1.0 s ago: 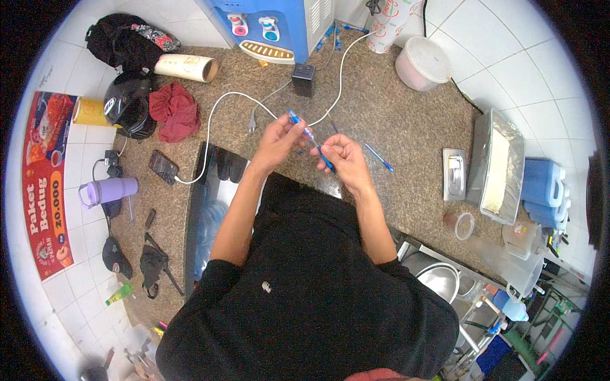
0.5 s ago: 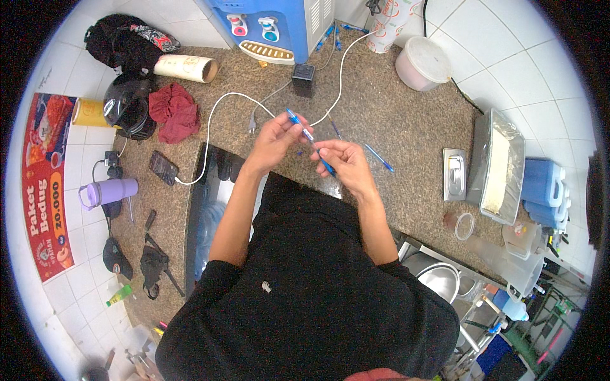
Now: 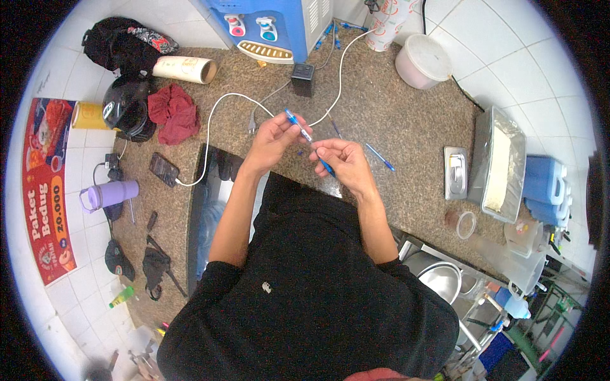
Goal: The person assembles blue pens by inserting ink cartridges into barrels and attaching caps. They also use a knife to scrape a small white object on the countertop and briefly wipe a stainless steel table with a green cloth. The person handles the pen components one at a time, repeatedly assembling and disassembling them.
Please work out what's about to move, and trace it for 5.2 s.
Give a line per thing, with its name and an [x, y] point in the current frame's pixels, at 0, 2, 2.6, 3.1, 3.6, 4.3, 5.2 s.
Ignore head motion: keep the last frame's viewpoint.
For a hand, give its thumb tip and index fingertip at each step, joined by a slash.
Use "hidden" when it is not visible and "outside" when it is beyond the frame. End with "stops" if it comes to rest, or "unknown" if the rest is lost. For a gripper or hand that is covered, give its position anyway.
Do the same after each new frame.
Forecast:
clear pen barrel with blue top: [298, 125] [298, 125] [293, 124] [275, 118] [311, 137] [299, 125] [309, 119]
blue pen grip section: [327, 167] [322, 147] [318, 143] [327, 168] [329, 151] [330, 151] [322, 163]
clear ink cartridge: [315, 147] hidden hidden hidden [331, 117] [331, 114] hidden
left hand: [299, 127]/[305, 123] [307, 130]/[306, 127] [303, 128]/[302, 125] [283, 120]/[281, 112] [315, 152]/[311, 133] [304, 128]/[299, 105] [317, 125]/[320, 129]
right hand: [320, 149]/[312, 146] [322, 148]/[316, 145] [318, 144]/[312, 143] [322, 150]/[315, 146] [334, 136]/[324, 133] [335, 133]/[325, 128] [321, 144]/[313, 141]

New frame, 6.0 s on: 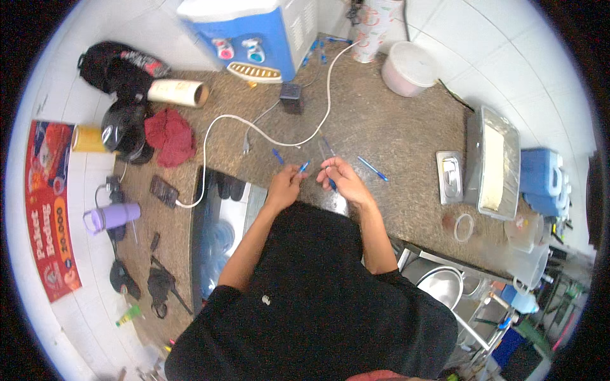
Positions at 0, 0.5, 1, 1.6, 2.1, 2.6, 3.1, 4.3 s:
clear pen barrel with blue top: [301, 170] [320, 168] stops
blue pen grip section: [332, 183] [343, 168] [315, 178] [307, 208] [348, 201] [330, 187] [332, 211] [366, 191]
clear ink cartridge: [323, 155] hidden hidden hidden [360, 174] [343, 158] [349, 182] [373, 163]
blue ink cartridge: [330, 148] [330, 148] [330, 148] [330, 148] [330, 148] [330, 148] [330, 148] [332, 131]
left hand: [300, 174]/[299, 172] [319, 164]/[316, 156] [310, 149]/[317, 146] [294, 192]/[295, 181] [192, 272]/[190, 268] [195, 258]/[196, 255] [196, 253]/[198, 250] [337, 138]/[329, 139]
right hand: [326, 168]/[321, 167] [341, 151]/[335, 150] [312, 159]/[309, 154] [301, 191]/[296, 189] [355, 185]/[352, 181] [338, 172]/[336, 168] [342, 195]/[339, 192] [370, 177]/[366, 173]

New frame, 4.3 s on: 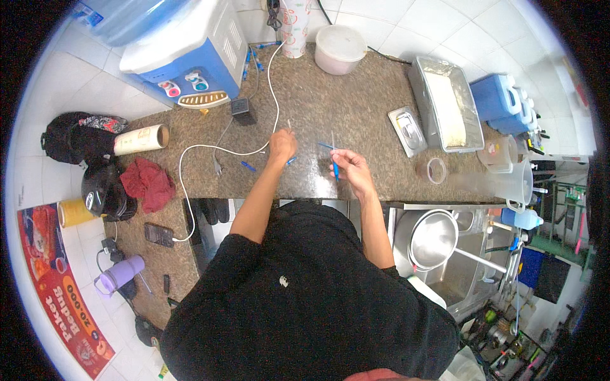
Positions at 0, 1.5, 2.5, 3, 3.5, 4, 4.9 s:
blue pen grip section: [335, 170] hidden hidden hidden hidden hidden [322, 169]
clear ink cartridge: [334, 143] [293, 139] [290, 131] [292, 128] [292, 126] [292, 124] [294, 133]
blue ink cartridge: [289, 128] [288, 146] [292, 157] [292, 156] [290, 155] [291, 153] [290, 163]
left hand: [296, 132]/[289, 135] [289, 138]/[298, 139] [293, 147]/[298, 148] [292, 146]/[298, 145] [292, 146]/[298, 144] [293, 146]/[298, 143] [296, 159]/[297, 160]
right hand: [335, 156]/[331, 154] [303, 162]/[300, 160] [298, 155]/[296, 153] [297, 152]/[296, 151] [297, 150]/[295, 150] [297, 149]/[295, 150] [296, 140]/[294, 139]

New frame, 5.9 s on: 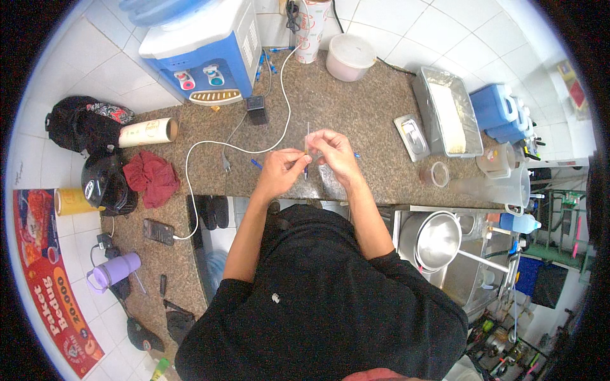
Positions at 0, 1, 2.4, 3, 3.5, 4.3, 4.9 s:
clear ink cartridge: [308, 134] [309, 150] [316, 143] [322, 148] hidden hidden [325, 223]
blue ink cartridge: [306, 162] [308, 174] [290, 145] [294, 148] stops
left hand: [309, 159]/[307, 162] [310, 171]/[312, 174] [293, 148]/[292, 149] [291, 139]/[289, 133] [327, 175]/[329, 173] [330, 181]/[334, 183] [322, 217]/[323, 216]
right hand: [312, 138]/[308, 137] [315, 144]/[317, 139] [335, 137]/[337, 132] [344, 160]/[335, 150] [343, 190]/[344, 186] [342, 196]/[341, 189] [327, 225]/[325, 223]

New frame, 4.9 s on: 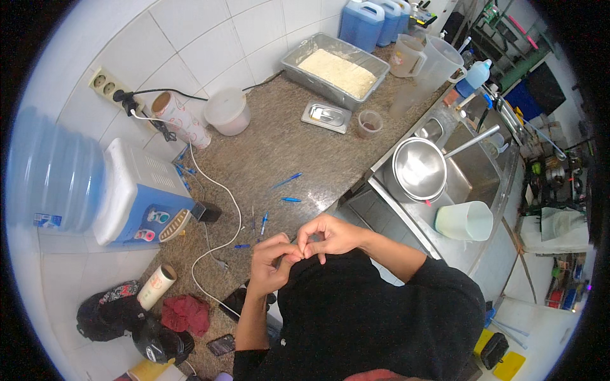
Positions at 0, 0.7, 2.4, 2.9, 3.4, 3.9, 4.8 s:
clear ink cartridge: [303, 254] [305, 192] hidden hidden hidden hidden [327, 198]
long knife with dark handle: hidden hidden outside [420, 25] [373, 168] [332, 178] [318, 182]
left hand: [298, 252]/[297, 251] [300, 193]/[300, 197] [310, 162]/[305, 158] [314, 145]/[312, 143] [319, 203]/[320, 201] [325, 193]/[326, 191] [319, 195]/[309, 186]
right hand: [304, 255]/[303, 254] [317, 180]/[315, 180] outside [432, 37]/[426, 37] [359, 195]/[361, 186] [347, 199]/[352, 199] [332, 200]/[341, 202]

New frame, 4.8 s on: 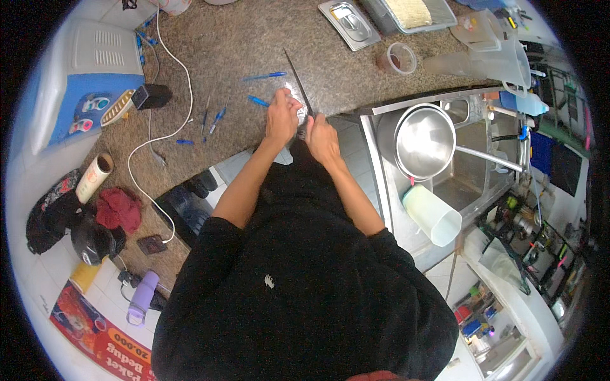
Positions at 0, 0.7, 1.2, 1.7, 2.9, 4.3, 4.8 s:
clear ink cartridge: [303, 113] [305, 112] hidden hidden hidden [264, 117] [269, 125]
long knife with dark handle: [301, 90] [305, 91] [304, 91] [298, 83] [298, 85] [313, 67] [299, 79]
left hand: [296, 105]/[288, 91] [299, 106]/[291, 92] [316, 84]/[306, 66] [354, 86]/[355, 53] [349, 96]/[357, 66] [243, 135]/[254, 122] [242, 142]/[250, 126]
right hand: [309, 118]/[317, 124] [311, 119]/[321, 124] [309, 119]/[320, 123] [308, 121]/[318, 127] [304, 120]/[316, 124] [324, 91]/[332, 86] [302, 126]/[285, 116]

